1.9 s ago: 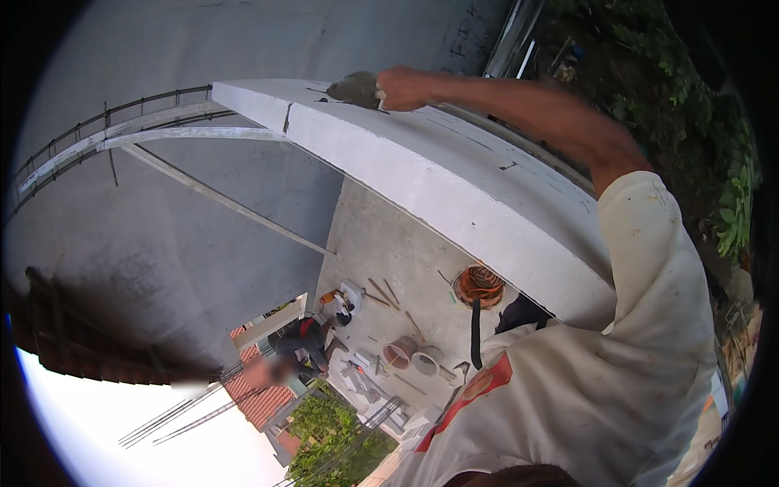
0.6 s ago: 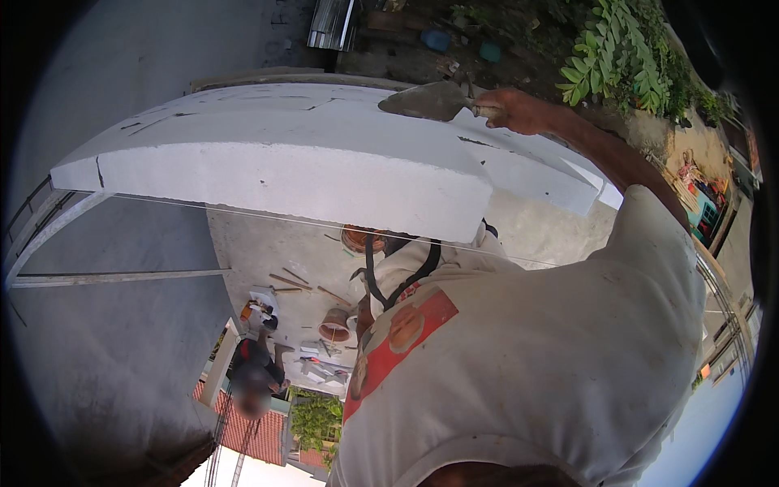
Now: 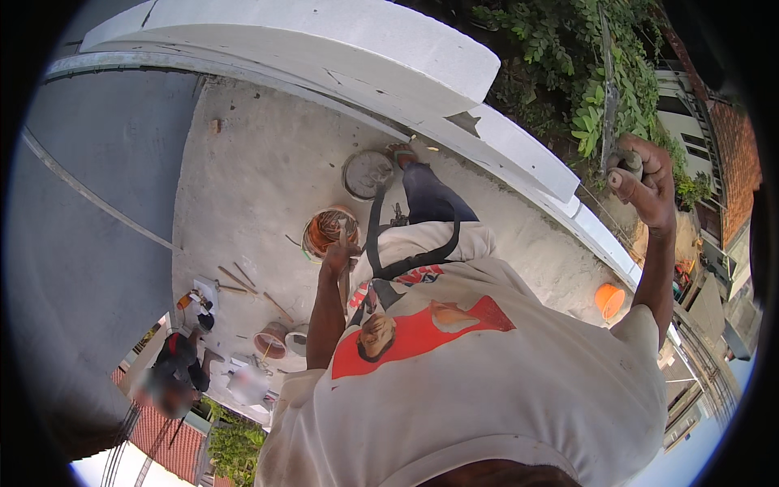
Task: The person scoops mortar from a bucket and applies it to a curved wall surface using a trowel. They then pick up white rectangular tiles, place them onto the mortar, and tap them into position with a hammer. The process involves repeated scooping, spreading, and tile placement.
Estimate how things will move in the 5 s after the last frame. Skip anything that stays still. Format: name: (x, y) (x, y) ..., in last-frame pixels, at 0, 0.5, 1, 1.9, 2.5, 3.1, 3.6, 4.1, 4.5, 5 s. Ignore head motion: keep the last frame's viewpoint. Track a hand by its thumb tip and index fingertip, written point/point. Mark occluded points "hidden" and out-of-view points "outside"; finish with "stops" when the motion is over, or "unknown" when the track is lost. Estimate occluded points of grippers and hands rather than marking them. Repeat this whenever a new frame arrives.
steel trowel with wooden handle: (610, 122) (410, 214) (342, 173) (501, 248) (544, 278) (532, 296) (531, 287) (594, 278) (604, 247) (589, 226)
claw hammer with wooden handle: (344, 237) (405, 289) (415, 317) (416, 305) (470, 277) (506, 248) (498, 243) stops
dark bucket of mortar: (368, 174) (368, 174) (368, 174) (499, 258) (538, 279) stops
left hand: (356, 244)/(358, 247) (406, 273)/(408, 278) (417, 302)/(420, 301) (430, 305)/(420, 301) (478, 289)/(471, 280) (498, 259)/(509, 248) (433, 296)/(431, 276) (437, 293)/(434, 278) (436, 289)/(430, 274) (436, 288)/(428, 275)
right hand: (609, 186)/(611, 174) (419, 237)/(421, 231) (348, 190)/(350, 183) (494, 270)/(498, 265) (534, 292)/(536, 291) (526, 304)/(523, 307) (524, 294)/(520, 299) (576, 286)/(577, 281) (584, 254)/(593, 256) (562, 236)/(575, 238)

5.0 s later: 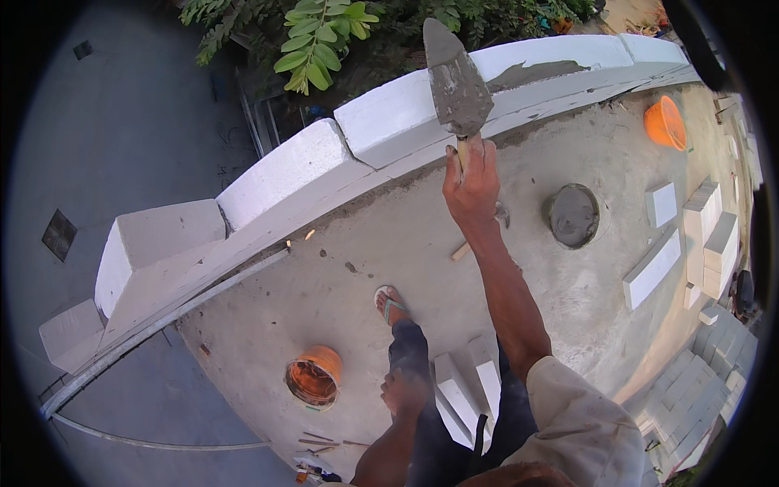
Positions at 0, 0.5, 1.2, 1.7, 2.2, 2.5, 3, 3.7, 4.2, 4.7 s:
steel trowel with wooden handle: (458, 91) (372, 123) (343, 149) (526, 254) (573, 226) (565, 222) (364, 156) (347, 269) (574, 228) (569, 233)
right hand: (451, 164)/(466, 138) (379, 207)/(389, 173) (355, 230)/(352, 232) (518, 289)/(522, 288) (568, 239)/(569, 244) (558, 254)/(555, 259) (376, 226)/(380, 198) (373, 305)/(374, 290) (567, 251)/(572, 252) (563, 253)/(562, 261)

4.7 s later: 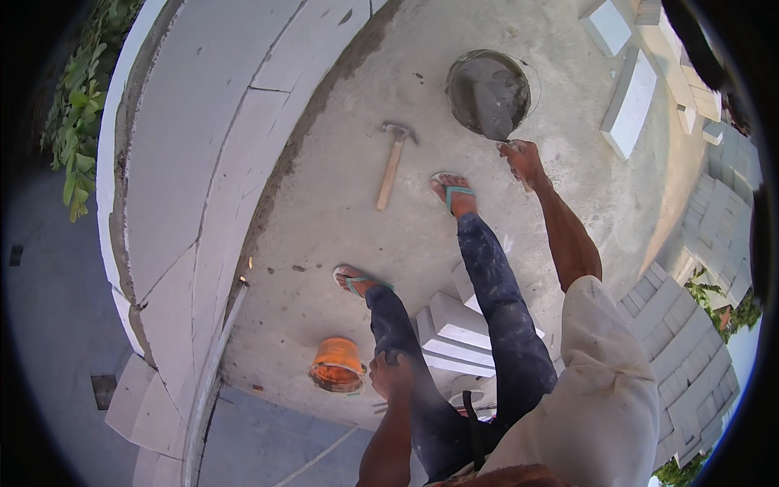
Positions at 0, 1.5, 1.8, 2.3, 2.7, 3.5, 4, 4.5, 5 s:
steel trowel with wooden handle: (494, 117) (105, 204) (131, 11) (503, 114) (497, 111) (161, 72) (127, 140) (503, 112) (497, 108)
right hand: (498, 145)/(503, 155) (163, 226)/(137, 205) (227, 19)/outside (511, 140)/(519, 144) (495, 134)/(500, 143) (294, 22)/outside (226, 138)/(212, 110) (512, 135)/(520, 142) (496, 132)/(504, 142)

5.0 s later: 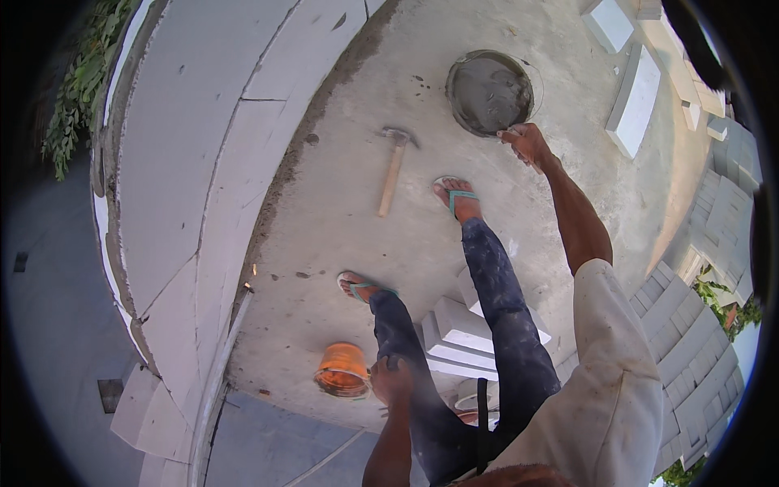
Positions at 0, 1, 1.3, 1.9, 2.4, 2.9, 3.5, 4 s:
steel trowel with wooden handle: (499, 110) (153, 360) (141, 385) (300, 322) (531, 136) (517, 101) hidden hidden
white rectangular block: (471, 292) (471, 292) (471, 292) (471, 292) (471, 292) (471, 292) (471, 292) (517, 313)
left hand: (400, 362)/(384, 358) (393, 365)/(384, 359) (390, 374)/(380, 366) (401, 358)/(388, 354) (437, 349)/(418, 349) (484, 335)/(472, 333) (537, 325)/(523, 326) (520, 308)/(519, 306)
right hand: (498, 135)/(507, 144) (196, 388)/(194, 378) (186, 412)/(173, 402) (328, 371)/(324, 354) (533, 166)/(541, 169) (512, 126)/(518, 125) (496, 302)/(478, 314) (503, 301)/(493, 316)

